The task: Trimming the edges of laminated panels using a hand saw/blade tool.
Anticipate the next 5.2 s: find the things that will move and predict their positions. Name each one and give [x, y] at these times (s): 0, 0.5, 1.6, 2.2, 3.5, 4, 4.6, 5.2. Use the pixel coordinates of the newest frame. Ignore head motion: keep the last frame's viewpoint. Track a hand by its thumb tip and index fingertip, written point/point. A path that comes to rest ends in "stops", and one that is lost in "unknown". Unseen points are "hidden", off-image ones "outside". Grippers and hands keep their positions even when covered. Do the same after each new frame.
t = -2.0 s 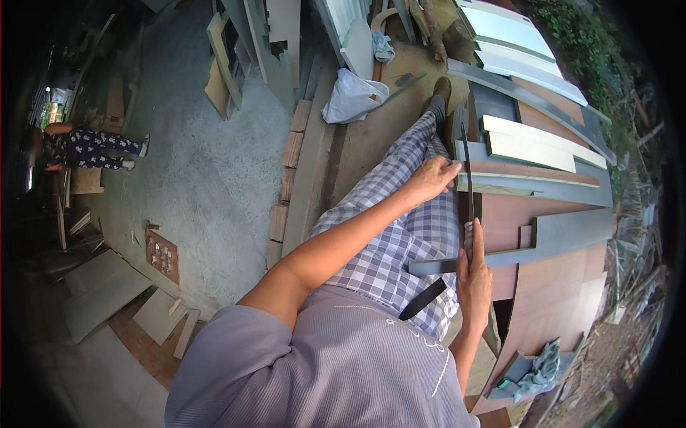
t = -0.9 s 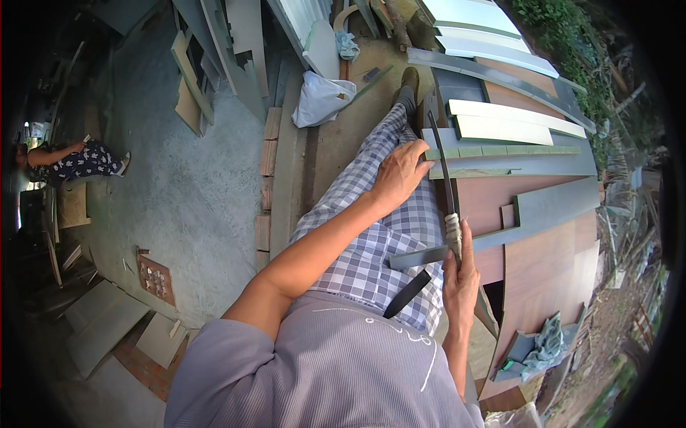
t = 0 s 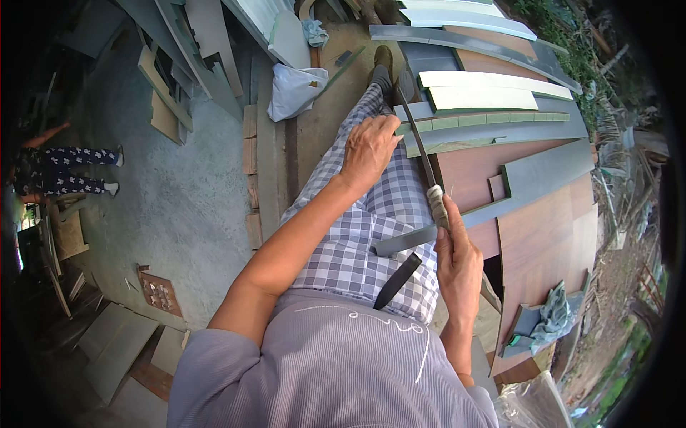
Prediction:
hand saw with wrapped handle: [427, 164] [409, 142] [417, 152] [418, 161] [451, 143] [424, 157] [422, 158] [423, 166]
left hand: [397, 137]/[394, 127] [402, 153]/[400, 139] [400, 125]/[400, 147] [402, 127]/[400, 149] [402, 146]/[392, 137] [404, 141]/[398, 141] [406, 150]/[398, 141] [405, 150]/[399, 139]
right hand: [439, 235]/[444, 202] [431, 205]/[435, 168] [431, 210]/[435, 178] [431, 220]/[435, 186] [442, 217]/[454, 181] [435, 217]/[439, 182] stops

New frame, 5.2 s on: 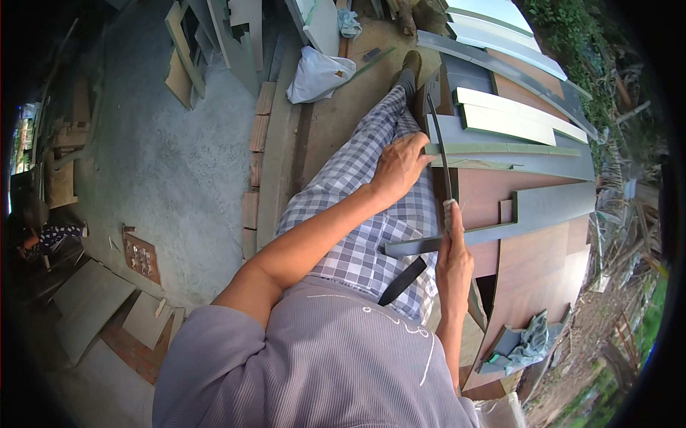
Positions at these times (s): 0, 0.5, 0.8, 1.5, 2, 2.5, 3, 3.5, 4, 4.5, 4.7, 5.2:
hand saw with wrapped handle: [446, 177] [447, 167] [447, 144] [445, 158] [448, 161] [448, 163] [449, 164] [446, 162] [448, 165] [445, 150] [446, 174] [446, 173]
left hand: [430, 157]/[427, 146] [431, 157]/[425, 147] [434, 160]/[429, 148] [434, 142]/[428, 159] [435, 156]/[425, 148] [436, 148]/[428, 158] [437, 148]/[430, 157] [435, 150]/[429, 159] [435, 145]/[430, 153] [431, 149]/[424, 146] [431, 154]/[427, 142] [429, 155]/[427, 145]
right hand: [447, 231]/[458, 198] [450, 224]/[458, 192] [452, 199]/[458, 166] [449, 214]/[459, 184] [450, 223]/[461, 191] [449, 225]/[461, 192] [448, 227]/[458, 193] [445, 229]/[457, 193] [447, 224]/[457, 190] [445, 208]/[456, 174] [446, 231]/[457, 196] [445, 230]/[456, 196]

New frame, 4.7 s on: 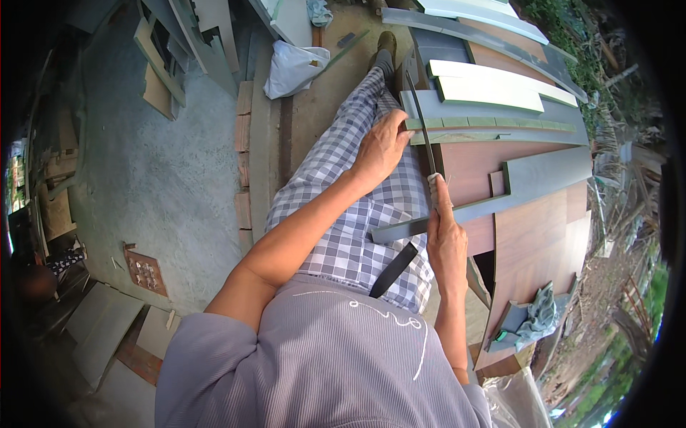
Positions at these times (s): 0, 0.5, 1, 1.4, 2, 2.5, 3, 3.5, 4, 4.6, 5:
hand saw with wrapped handle: [428, 152] [428, 151] [491, 97] [438, 139] [430, 139] [427, 137] [427, 124] [421, 109] [426, 119] [421, 109] [425, 128]
right hand: [435, 211]/[442, 173] [434, 210]/[441, 173] [474, 172]/[500, 140] [438, 202]/[453, 169] [436, 201]/[446, 167] [434, 198]/[444, 165] [435, 184]/[442, 149] [431, 169]/[436, 134] [436, 174]/[438, 140] [435, 170]/[436, 135] [437, 186]/[442, 151]

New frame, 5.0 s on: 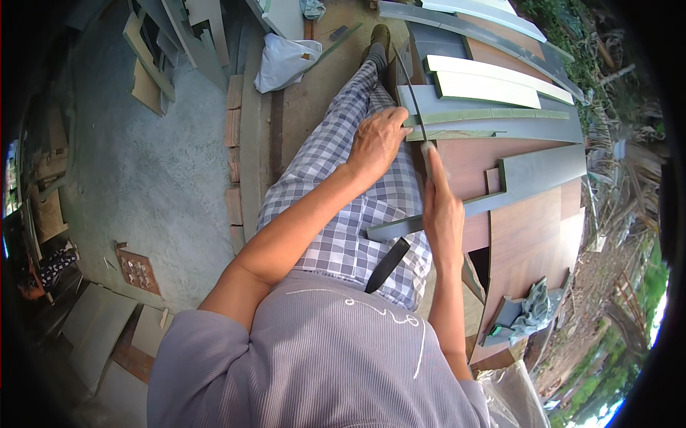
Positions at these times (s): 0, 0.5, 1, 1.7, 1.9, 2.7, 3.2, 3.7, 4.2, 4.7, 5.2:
hand saw with wrapped handle: [420, 123] [419, 135] [421, 154] [427, 140] [489, 103] [423, 137] [420, 134] [417, 135] [414, 124] [415, 110] [419, 111]
left hand: [407, 128]/[402, 118] [403, 125]/[398, 116] [399, 117]/[391, 107] [399, 121]/[393, 113] [404, 124]/[390, 113] [401, 110]/[396, 116] [402, 123]/[395, 120] [400, 132]/[397, 118] [399, 128]/[397, 114] [403, 120]/[399, 110] [406, 121]/[402, 111]
right hand: [432, 182]/[437, 147] [429, 192]/[435, 158] [427, 217]/[434, 183] [431, 203]/[446, 170] [455, 188]/[482, 154] [428, 199]/[439, 165] [424, 196]/[435, 163] [420, 194]/[430, 159] [423, 182]/[430, 146] [423, 167]/[429, 130] [425, 167]/[431, 131]

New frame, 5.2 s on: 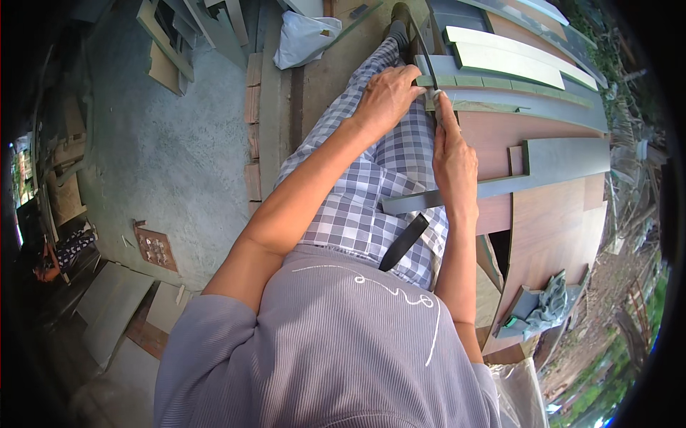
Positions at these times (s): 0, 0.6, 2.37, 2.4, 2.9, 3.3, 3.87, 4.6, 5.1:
hand saw with wrapped handle: [433, 79] [427, 99] [425, 77] [423, 75] [445, 89] [454, 99] [445, 91] [425, 94] [426, 73]
narrow brown laminated strip with green edge: [507, 85] [500, 90] [505, 89] [505, 88] [509, 87] [504, 78] [497, 74] [494, 80] [502, 80]
left hand: [421, 90]/[416, 80] [412, 87]/[409, 78] [418, 87]/[408, 73] [416, 89]/[408, 74] [426, 82]/[418, 91] [418, 76]/[408, 74] [412, 80]/[402, 67] [410, 96]/[403, 79] [415, 94]/[410, 81]
right hand: [441, 137]/[446, 100] [436, 161]/[443, 123] [433, 130]/[440, 101] [432, 134]/[439, 106] [446, 151]/[464, 120] [444, 166]/[464, 137] [447, 159]/[461, 127] [435, 158]/[443, 124] [438, 136]/[442, 100]

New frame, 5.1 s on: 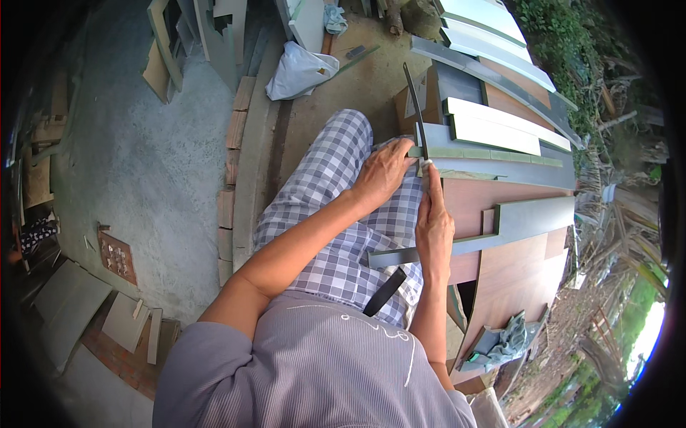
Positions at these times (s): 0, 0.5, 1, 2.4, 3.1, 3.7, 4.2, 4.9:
hand saw with wrapped handle: [423, 142] [420, 145] [420, 161] [425, 169] [420, 173] [423, 169] [422, 157] [439, 160]
narrow brown laminated strip with green edge: [489, 155] [488, 155] [485, 155] [484, 156] [485, 158] [484, 158] [485, 159] [496, 180]
left hand: [409, 159]/[407, 146] [406, 157]/[402, 147] [404, 155]/[401, 145] [406, 154]/[400, 148] [408, 153]/[402, 160] [409, 165]/[403, 154] [409, 170]/[406, 157] [415, 169]/[421, 156]
right hand: [425, 200]/[433, 169] [423, 202]/[431, 169] [424, 216]/[431, 187] [423, 226]/[435, 198] [421, 228]/[432, 198] [423, 221]/[432, 189] [423, 211]/[433, 181] [433, 221]/[440, 195]

